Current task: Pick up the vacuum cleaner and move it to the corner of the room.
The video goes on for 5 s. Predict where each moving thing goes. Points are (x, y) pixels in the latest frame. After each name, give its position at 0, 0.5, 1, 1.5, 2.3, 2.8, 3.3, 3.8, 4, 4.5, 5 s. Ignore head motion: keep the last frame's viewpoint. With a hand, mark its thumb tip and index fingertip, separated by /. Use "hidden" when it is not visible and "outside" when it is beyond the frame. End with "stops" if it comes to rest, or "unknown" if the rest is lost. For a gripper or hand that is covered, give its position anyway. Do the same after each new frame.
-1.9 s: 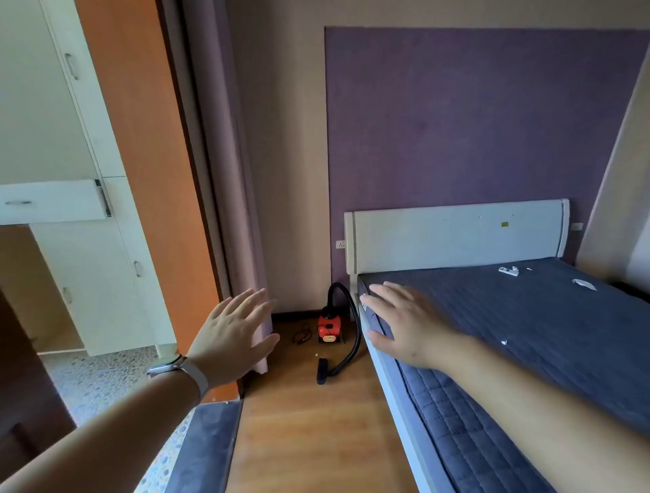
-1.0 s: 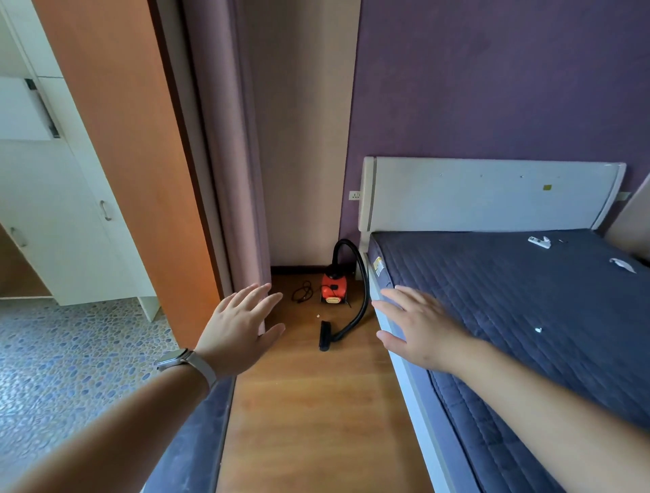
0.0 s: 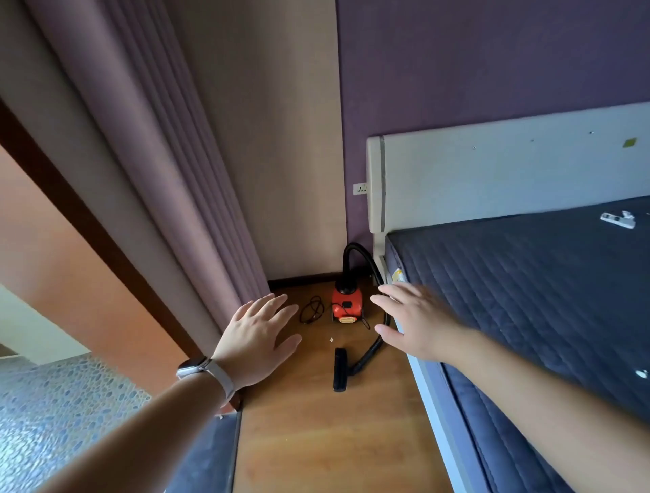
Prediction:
left hand: (299, 333)/(295, 301) (312, 266)/(309, 252) (301, 232)/(301, 228) (318, 222)/(315, 224) (348, 253)/(346, 250) (351, 281)/(344, 277) (350, 284)/(347, 280) (350, 282)/(349, 282) (348, 284)/(347, 284) (343, 290)/(343, 287) (326, 301)/(323, 307)
right hand: (378, 323)/(374, 298) (363, 261)/(363, 251) (347, 229)/(352, 225) (357, 221)/(361, 217) (368, 253)/(376, 247) (372, 275)/(379, 271) (373, 301)/(378, 300) (371, 297)/(374, 297) (366, 289)/(370, 287) (350, 283)/(352, 280) (346, 287)/(348, 284)

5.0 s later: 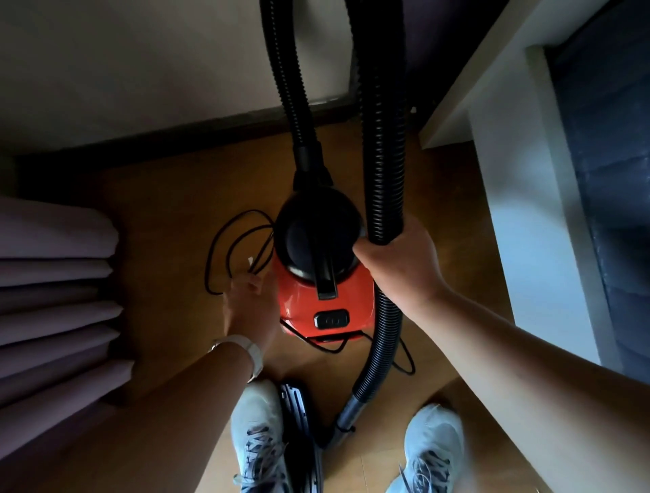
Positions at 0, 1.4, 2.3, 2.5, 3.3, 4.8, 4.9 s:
black power cord with plug: (242, 256) (249, 260) (307, 228) (304, 218) (311, 217) hidden hidden
left hand: (273, 267)/(266, 293) (264, 261)/(255, 258) (323, 241)/(316, 242) (337, 240)/(309, 222) (336, 250)/(335, 245) unknown
right hand: (359, 243)/(370, 238) (351, 230)/(368, 235) (369, 247)/(391, 257) (377, 255)/(401, 257) (383, 300)/(394, 295) unknown

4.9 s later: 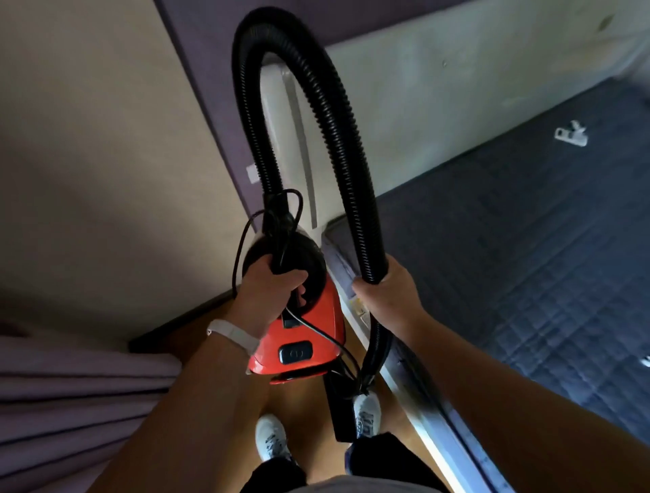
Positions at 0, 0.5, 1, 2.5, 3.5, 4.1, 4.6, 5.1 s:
red canister vacuum cleaner with black hose: (296, 315) (394, 280) (426, 304) hidden hidden hidden hidden hidden
black power cord with plug: (281, 244) (381, 180) (463, 181) hidden hidden hidden hidden hidden
left hand: (303, 272)/(300, 270) (404, 223)/(392, 208) (482, 254)/(489, 233) unknown
right hand: (358, 284)/(365, 277) (465, 208)/(489, 209) (555, 288)/(589, 284) unknown

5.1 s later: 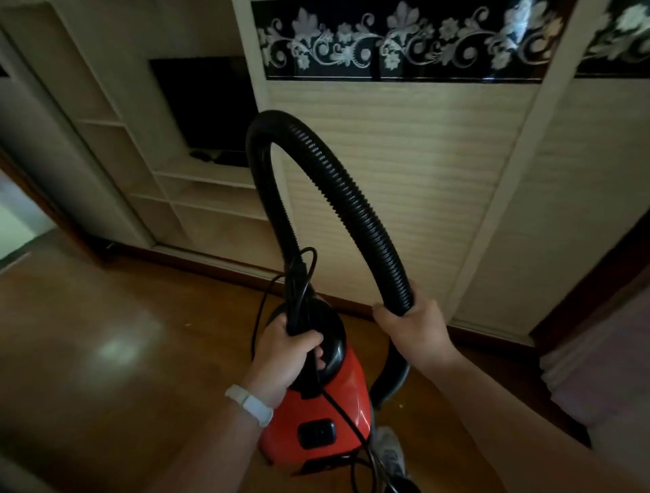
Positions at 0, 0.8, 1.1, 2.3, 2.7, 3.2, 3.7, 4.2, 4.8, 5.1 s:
red canister vacuum cleaner with black hose: (315, 391) (221, 269) (153, 264) (13, 203) outside outside outside outside outside outside
black power cord with plug: (296, 300) (171, 233) (114, 233) outside outside outside outside outside outside outside
left hand: (319, 336)/(316, 327) (204, 244)/(197, 241) (144, 244)/(136, 241) outside outside outside outside outside outside outside
right hand: (373, 306)/(383, 301) (235, 205)/(244, 201) (168, 195)/(173, 189) (22, 161)/(20, 154) outside outside outside outside outside outside

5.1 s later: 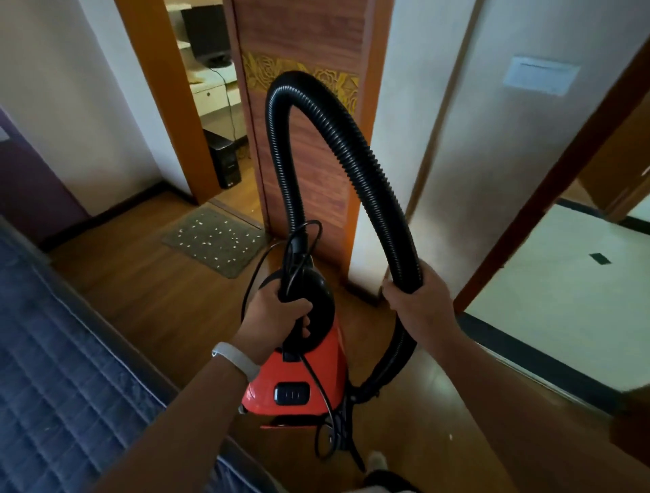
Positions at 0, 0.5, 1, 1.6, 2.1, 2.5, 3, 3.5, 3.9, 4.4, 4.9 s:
red canister vacuum cleaner with black hose: (296, 354) (269, 251) (232, 195) (139, 161) (94, 154) (66, 134) (47, 122) (9, 117) (23, 111) (45, 118) (69, 145)
black power cord with plug: (290, 269) (250, 201) (199, 159) (122, 134) (70, 129) (44, 110) (29, 101) (15, 101) (27, 97) (50, 110) (76, 140)
left hand: (308, 302)/(303, 291) (267, 220)/(261, 215) (220, 174)/(215, 174) (139, 147)/(135, 147) (90, 139)/(86, 139) (62, 120)/(57, 118) (44, 109)/(41, 109) (21, 109)/(20, 106) (31, 104)/(31, 103) (49, 117)/(51, 115) (74, 147)/(76, 144)
right hand: (382, 283)/(389, 272) (310, 193)/(316, 191) (254, 150)/(263, 145) (170, 120)/(174, 117) (117, 116)/(119, 111) (88, 106)/(95, 104) (67, 92)/(70, 90) (52, 87)/(55, 85) (61, 88)/(62, 85) (78, 102)/(80, 101) (100, 129)/(101, 127)

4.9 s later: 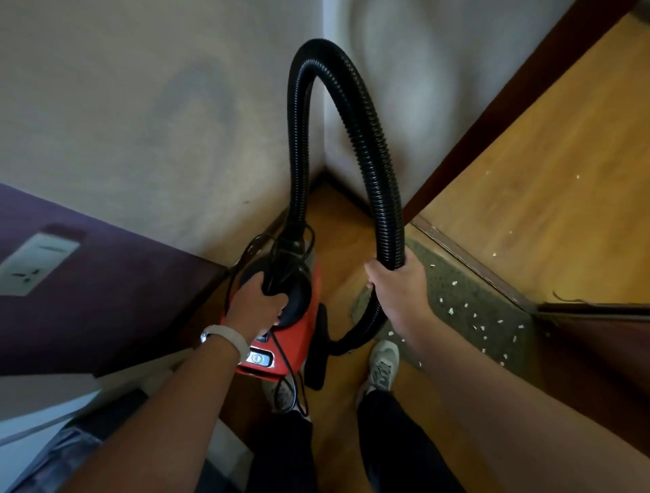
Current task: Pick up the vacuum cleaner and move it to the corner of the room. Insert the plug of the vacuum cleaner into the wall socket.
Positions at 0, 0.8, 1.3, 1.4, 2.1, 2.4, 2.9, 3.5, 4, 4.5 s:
red canister vacuum cleaner with black hose: (278, 320) (287, 284) (287, 278) (285, 279) (292, 270) (294, 271) (287, 272) stops
black power cord with plug: (272, 266) (283, 253) (288, 247) (286, 248) (292, 241) (292, 242) (284, 250) (274, 260) (268, 263) (235, 270)
left hand: (280, 301)/(281, 289) (287, 268)/(288, 265) (289, 260)/(290, 258) (287, 259)/(288, 258) (293, 252)/(296, 248) (294, 252)/(294, 245) (285, 263)/(283, 256) (276, 264)/(276, 263) (259, 266)/(256, 277) (224, 290)/(218, 292)
right hand: (368, 264)/(377, 263) (348, 241)/(353, 241) (344, 238)/(348, 239) (343, 238)/(347, 239) (347, 233)/(350, 231) (336, 231)/(345, 222) (292, 254)/(291, 245) (280, 268)/(278, 254) (272, 268)/(282, 273) (240, 283)/(242, 285)

